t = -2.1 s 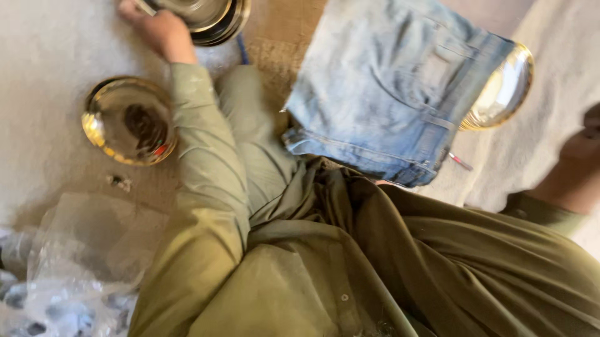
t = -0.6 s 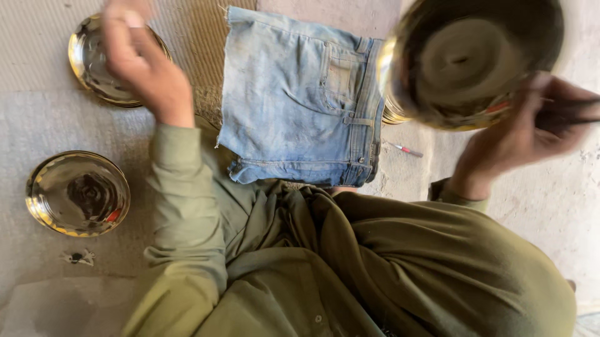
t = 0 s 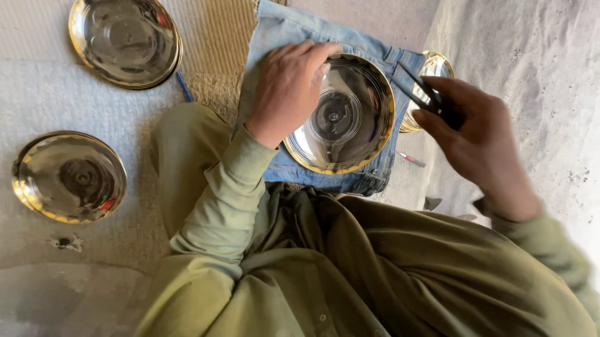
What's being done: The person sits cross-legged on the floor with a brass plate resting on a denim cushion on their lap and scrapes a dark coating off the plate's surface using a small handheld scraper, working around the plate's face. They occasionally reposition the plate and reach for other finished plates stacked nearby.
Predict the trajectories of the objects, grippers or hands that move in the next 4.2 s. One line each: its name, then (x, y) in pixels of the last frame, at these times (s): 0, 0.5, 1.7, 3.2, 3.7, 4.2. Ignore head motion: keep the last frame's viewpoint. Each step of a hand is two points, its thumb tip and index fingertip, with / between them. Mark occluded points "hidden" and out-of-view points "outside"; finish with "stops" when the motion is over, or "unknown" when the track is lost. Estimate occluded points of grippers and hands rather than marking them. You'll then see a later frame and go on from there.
dark two-pronged metal scraper: (424, 92) (383, 97) (354, 86) (351, 86) (356, 91) (361, 97)
left hand: (327, 65)/(337, 46) (349, 83)/(331, 47) (346, 110)/(341, 46) unknown
right hand: (412, 116)/(422, 85) (386, 114)/(386, 87) (368, 97)/(363, 84) (363, 101)/(373, 105) (361, 93)/(368, 94) (367, 113)/(367, 90)

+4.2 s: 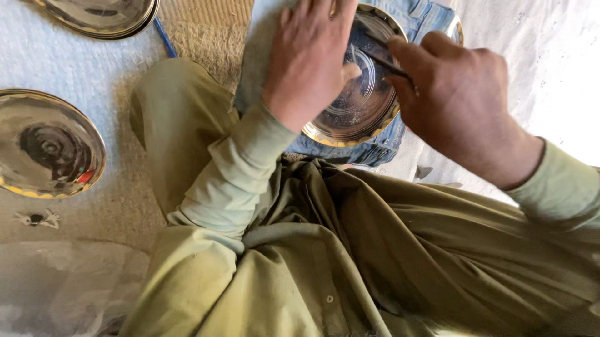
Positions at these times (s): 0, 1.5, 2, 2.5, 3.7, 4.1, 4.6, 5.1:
dark two-pronged metal scraper: (386, 59) (365, 45) (365, 46) (405, 57) (368, 47) (364, 48) (359, 50) hidden
right hand: (390, 77)/(394, 51) (390, 33)/(398, 44) (388, 46)/(390, 50) (404, 60)/(394, 41) (384, 59)/(373, 37) (373, 46)/(360, 50) (392, 59)/(398, 70) (377, 38)/(391, 53)

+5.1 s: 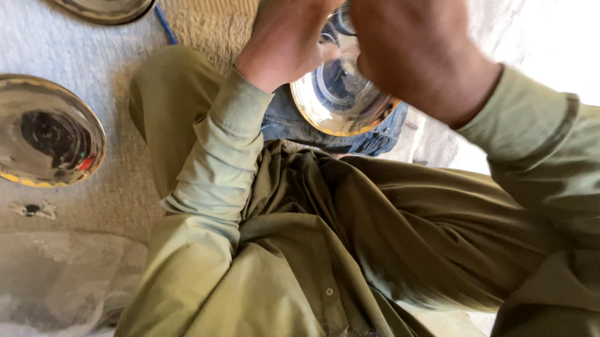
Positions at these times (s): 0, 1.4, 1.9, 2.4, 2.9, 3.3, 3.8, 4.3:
dark two-pronged metal scraper: hidden (374, 33) hidden hidden hidden (410, 51) (381, 47) (380, 46)
left hand: (342, 35)/outside (347, 59)/outside (342, 56)/outside unknown
right hand: (382, 26)/(395, 41) (389, 40)/(370, 31) (363, 37)/(353, 25) (388, 48)/(401, 67) (387, 24)/(387, 34) (406, 53)/(404, 36) (389, 70)/(393, 38) (389, 68)/(391, 38)

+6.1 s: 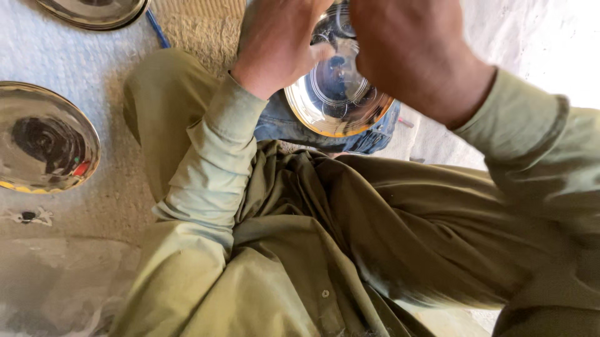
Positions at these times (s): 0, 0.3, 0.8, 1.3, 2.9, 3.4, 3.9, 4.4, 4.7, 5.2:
gold-rimmed metal plate: (341, 71) (339, 69) (340, 70) (341, 69) (340, 69) (194, 3) outside outside stops
gold-rimmed metal plate: (447, 23) (447, 23) (447, 23) (447, 23) (447, 23) (447, 23) (426, 44) (440, 48) (541, 33) (345, 59)
dark two-pronged metal scraper: hidden (400, 43) (370, 43) (368, 45) hidden hidden (463, 68) (479, 67) (562, 88) (454, 43)
left hand: (335, 40)/outside (299, 32)/(282, 22) (356, 47)/outside (352, 47)/outside (335, 45)/outside unknown
right hand: (388, 35)/(391, 43) (400, 52)/(393, 31) (376, 64)/(377, 33) (374, 61)/(376, 33) (373, 24)/(376, 26) unknown

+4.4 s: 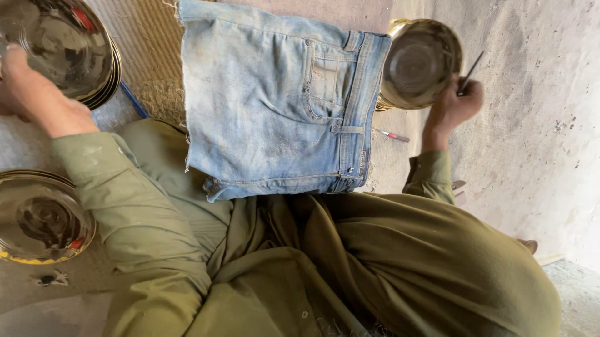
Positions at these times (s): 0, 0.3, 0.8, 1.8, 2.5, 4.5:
gold-rimmed metal plate: (419, 64) (506, 59) (304, 108) stops
dark two-pronged metal scraper: (470, 74) (551, 104) (411, 80) (322, 94) (321, 91) (314, 80)
left hand: (6, 40)/(6, 44) outside (189, 28)/(172, 27) (311, 92)/(280, 34) (310, 87)/(283, 36) (302, 98)/(293, 33)
right hand: (456, 75)/(454, 83) (560, 87)/(543, 87) (381, 84)/(392, 84) (335, 116)/(327, 86) (332, 114)/(326, 83) (323, 87)/(344, 88)

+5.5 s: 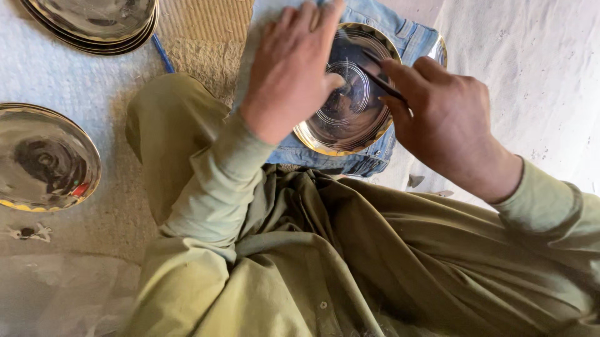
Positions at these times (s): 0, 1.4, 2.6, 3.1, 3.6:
dark two-pronged metal scraper: (384, 80) (330, 67) (340, 49) hidden hidden
left hand: (337, 81)/outside (350, 85)/(355, 20) (336, 87)/(342, 24) unknown
right hand: (384, 99)/(386, 70) (371, 75)/(371, 81) (373, 55)/(373, 53) (383, 69)/(393, 80) (381, 69)/(378, 71)

